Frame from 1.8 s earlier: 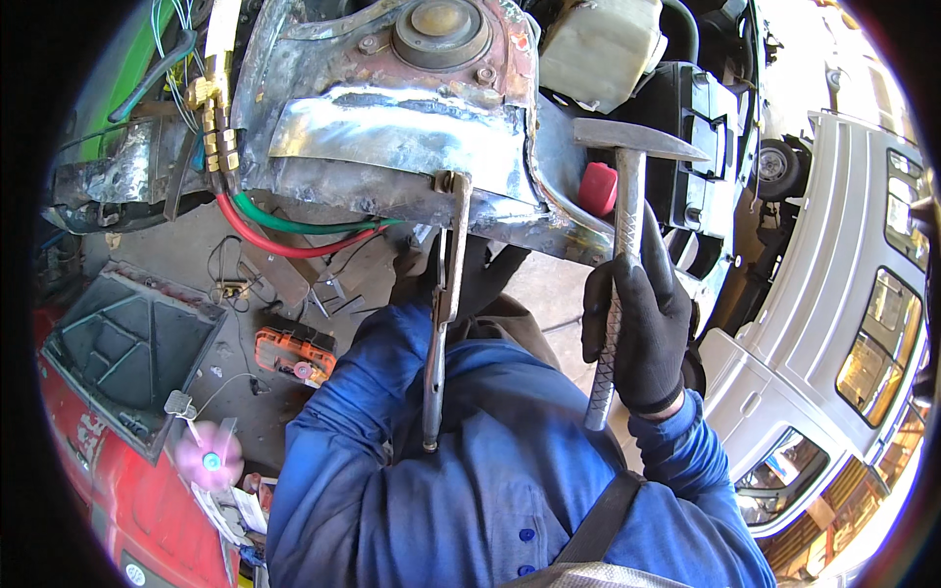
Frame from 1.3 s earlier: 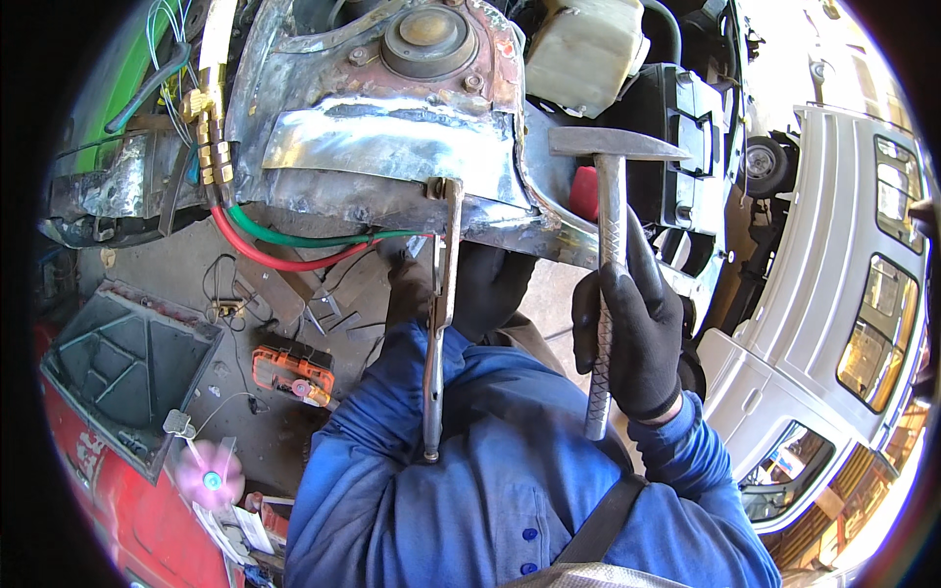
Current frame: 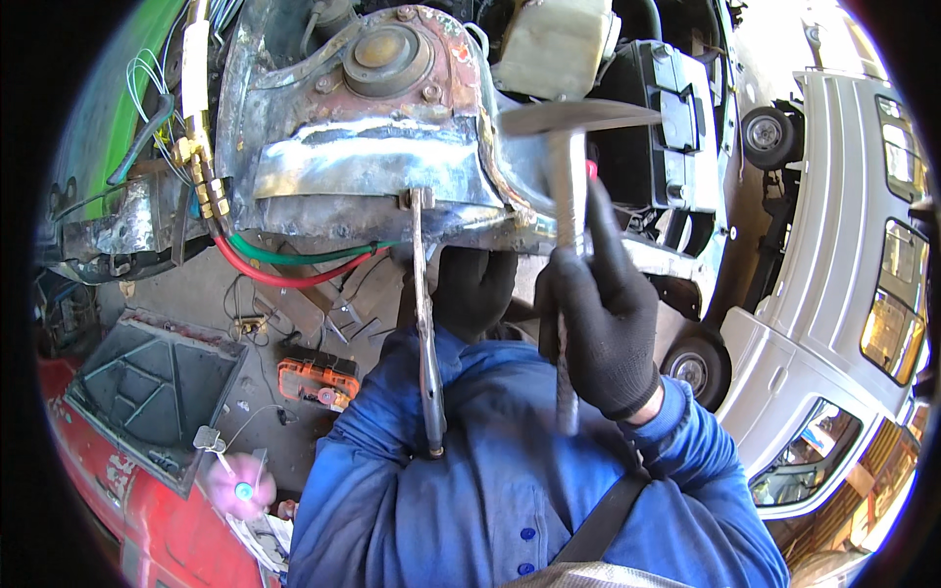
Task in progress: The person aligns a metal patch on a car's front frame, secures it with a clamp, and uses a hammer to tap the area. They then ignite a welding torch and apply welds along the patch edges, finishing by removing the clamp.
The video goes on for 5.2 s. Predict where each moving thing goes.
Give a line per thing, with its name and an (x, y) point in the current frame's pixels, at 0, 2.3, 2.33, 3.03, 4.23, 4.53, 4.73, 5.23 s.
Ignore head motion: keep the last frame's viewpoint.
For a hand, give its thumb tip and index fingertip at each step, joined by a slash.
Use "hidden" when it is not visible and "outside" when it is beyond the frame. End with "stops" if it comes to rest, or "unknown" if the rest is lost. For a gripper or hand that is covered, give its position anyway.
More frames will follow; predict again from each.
steel hammer with rebar handle: (569, 220) (605, 208) (603, 199) (327, 65) (361, 52) stops
left hand: (512, 244)/(510, 220) (364, 341)/(359, 330) (364, 346)/(358, 334) (381, 375)/(373, 364) (319, 347)/(305, 335) (217, 277)/(197, 252) (177, 215)/(163, 191) (200, 229)/(201, 200)
right hand: (557, 267)/(575, 193) (601, 230)/(616, 156) (601, 226)/(616, 150) (374, 56)/(360, 42) (551, 359)/(533, 324) (546, 358)/(537, 327) (528, 349)/(525, 314) (495, 413)/(508, 363)

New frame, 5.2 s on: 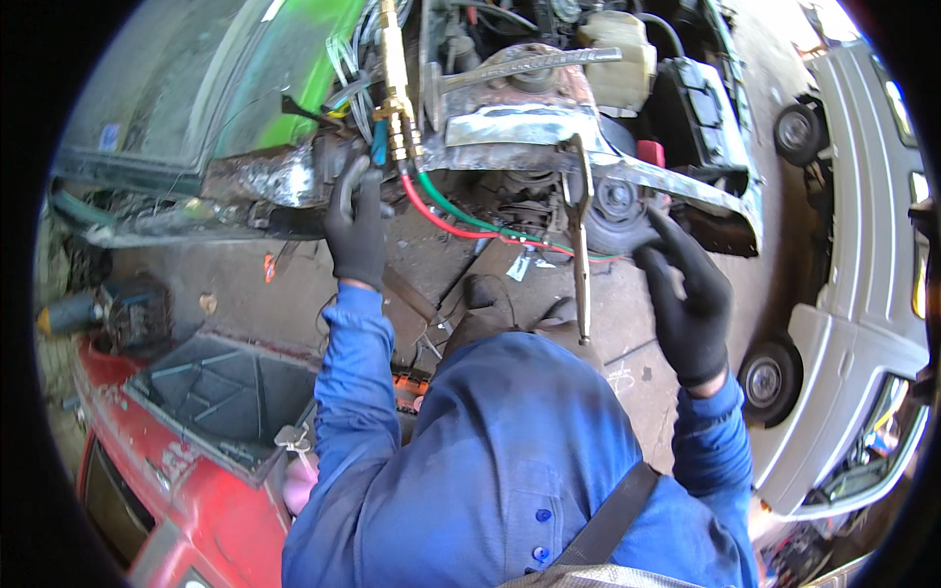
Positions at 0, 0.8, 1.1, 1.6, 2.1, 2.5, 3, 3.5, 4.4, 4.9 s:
brass welding torch with hoses: (393, 51) (393, 43) (394, 43) (386, 52) (431, 198) (506, 271) (539, 166) (782, 201) (710, 284) (694, 383)
small orange lighter: hidden (429, 355) (418, 340) (412, 334) (400, 320) (437, 291) (504, 241) (463, 291) (540, 117) (617, 169)
left hand: (374, 180)/(369, 164) (421, 332)/(423, 325) (410, 314)/(410, 307) (406, 280)/(407, 267) (361, 282)/(392, 246) (467, 315)/(467, 283) (493, 183)/(514, 226) (465, 291)/(482, 284) (534, 93)/(557, 84) (622, 117)/(654, 139)
right hand: (636, 264)/(641, 216) (395, 94)/(405, 71) (401, 102)/(411, 83) (404, 124)/(414, 102) (469, 335)/(468, 266) (566, 387)/(583, 300) (574, 359)/(571, 300) (696, 344)/(731, 311) (627, 439)/(660, 402) (612, 489)/(640, 457)

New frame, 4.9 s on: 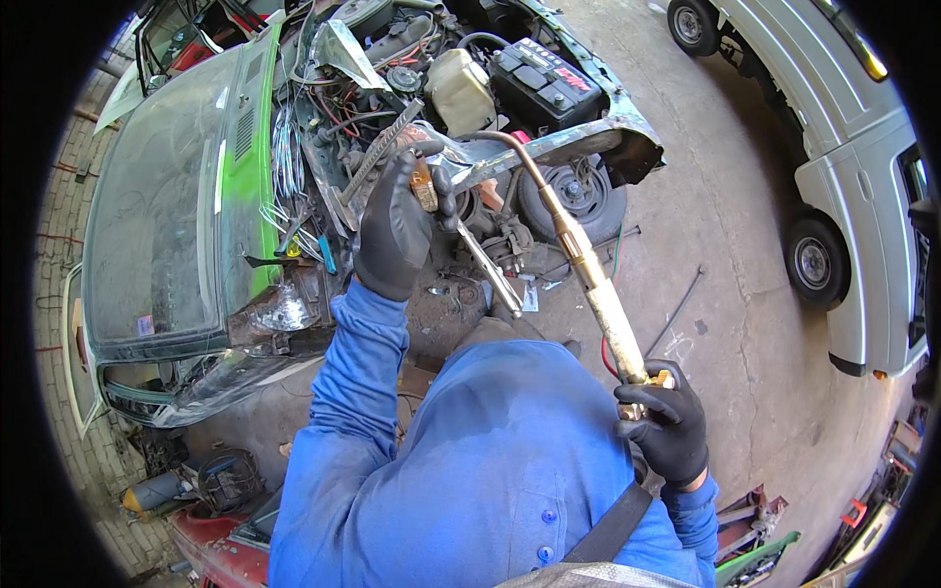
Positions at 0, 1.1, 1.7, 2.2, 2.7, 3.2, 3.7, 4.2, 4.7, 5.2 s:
brass welding torch with hoses: (598, 291) (601, 334) (604, 324) (622, 289) (612, 255) (588, 240) (605, 249) (599, 250) (601, 249) (610, 220)
small orange lighter: (423, 185) (472, 255) (514, 295) (614, 331) (591, 288) (564, 275) hidden hidden hidden hidden
left hand: (394, 156)/(438, 147) (407, 195)/(457, 199) (477, 238)/(510, 244) (645, 337)/(639, 328) (623, 301)/(622, 296) (582, 287)/(582, 284) (533, 416)/(575, 367) (538, 406)/(574, 369) (539, 401)/(575, 363) (531, 403)/(568, 337)
right hand: (609, 435)/(620, 392) (632, 457)/(629, 416) (630, 449)/(628, 409) (635, 428)/(633, 383) (647, 378)/(644, 352) (602, 384)/(607, 354) (604, 387)/(613, 365) (595, 383)/(610, 362) (598, 380)/(610, 361) (621, 371)/(627, 350)

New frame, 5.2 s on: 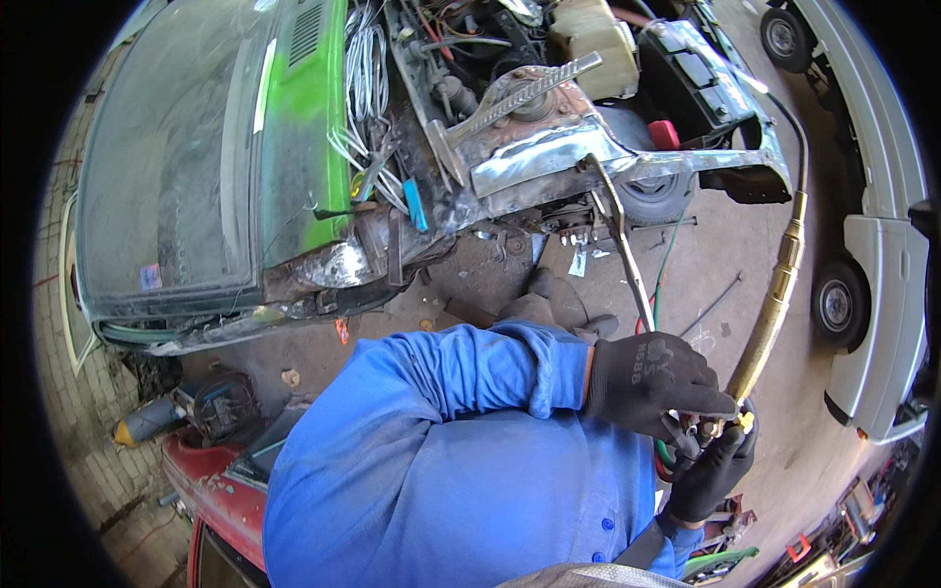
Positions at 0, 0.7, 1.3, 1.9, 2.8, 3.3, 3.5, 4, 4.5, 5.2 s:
brass welding torch with hoses: (779, 294) (801, 276) (820, 276) (818, 309) (810, 294) (809, 311) (790, 330) (744, 376) (704, 381) (676, 398)
thin filler wire: hidden hidden hidden hidden (318, 97) (755, 38) (856, 325) (711, 514) (662, 516) (606, 532)
left hand: (677, 447)/(739, 408) (436, 182)/(407, 153) (350, 117)/(334, 104) (360, 147)/(360, 142) (337, 97)/(334, 79) (774, 17)/outside (786, 284)/(815, 265) (637, 473)/(687, 470) (602, 454)/(633, 461) (558, 456)/(594, 473)
right hand: (744, 427)/(737, 396) (773, 404)/(759, 375) (790, 403)/(776, 368) (788, 416)/(777, 385) (786, 402)/(776, 372) (772, 417)/(768, 387) (739, 431)/(737, 404) (665, 466)/(659, 438) (628, 466)/(628, 443) (593, 475)/(593, 449)

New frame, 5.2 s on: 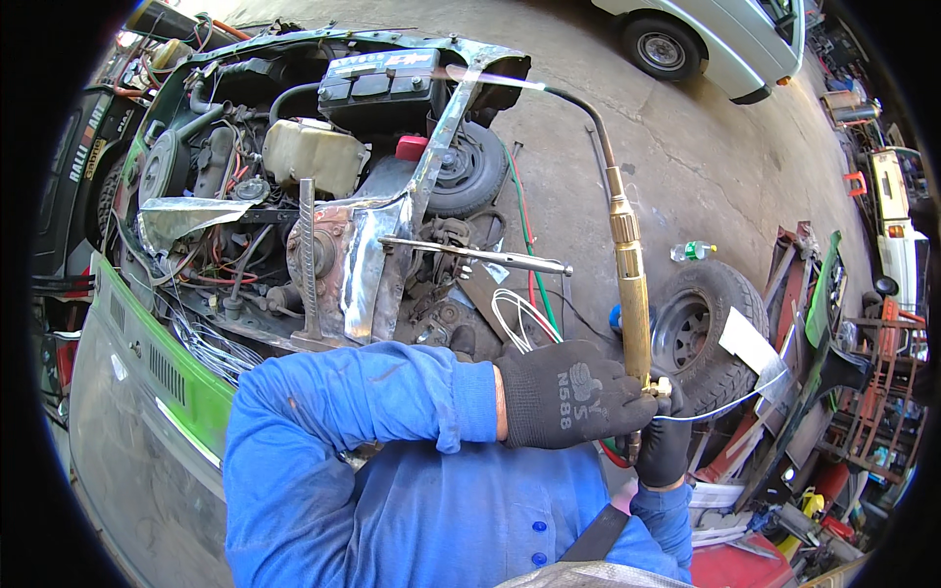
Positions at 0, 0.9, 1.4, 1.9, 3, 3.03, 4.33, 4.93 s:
brass welding torch with hoses: (632, 279) (589, 283) (575, 281) (559, 290) (558, 294) (557, 295) (554, 286) (554, 287)
thin filler wire: (706, 415) (303, 258) (321, 264) (326, 259) stops
left hand: (609, 419)/(645, 397) (267, 302)/(286, 276) (289, 299)/(311, 268) (294, 289)/(315, 262) (290, 294)/(312, 267) (290, 294)/(312, 266) (293, 286)/(314, 259) (293, 284)/(313, 257)
right hand: (655, 390)/(636, 374) (633, 403)/(628, 371) (634, 413)/(638, 377) (620, 413)/(621, 366) (609, 406)/(614, 367) (609, 405)/(615, 367) (602, 396)/(614, 360) (601, 397)/(614, 361)

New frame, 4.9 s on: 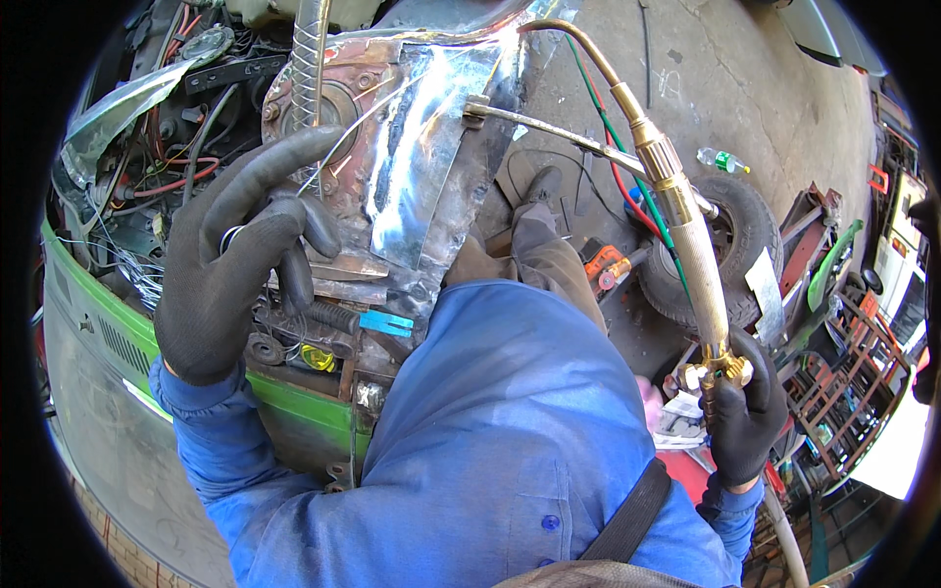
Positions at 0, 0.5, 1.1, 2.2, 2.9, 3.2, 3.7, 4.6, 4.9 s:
brass welding torch with hoses: (682, 220) (682, 221) (681, 221) (791, 199) (795, 117) (778, 47) outside (691, 45) (685, 43)
thin filler wire: (346, 134) (344, 133) (346, 133) (270, 91) (407, 137) (384, 190) (421, 221) (541, 223) (566, 197)
left hand: (284, 205)/(314, 136) (284, 202)/(313, 136) (285, 203)/(317, 137) (196, 248)/(217, 152) (388, 397)/(327, 254) (406, 426)/(351, 313) (472, 393)/(410, 308) (604, 337)/(531, 283) (641, 326)/(564, 268)
right hand: (719, 382)/(731, 338) (717, 384)/(731, 337) (716, 389)/(729, 338) (785, 384)/(774, 329) (848, 270)/(816, 227) (867, 209)/(820, 159) (846, 117)/(793, 81) (819, 97)/(777, 76) (813, 94)/(775, 73)

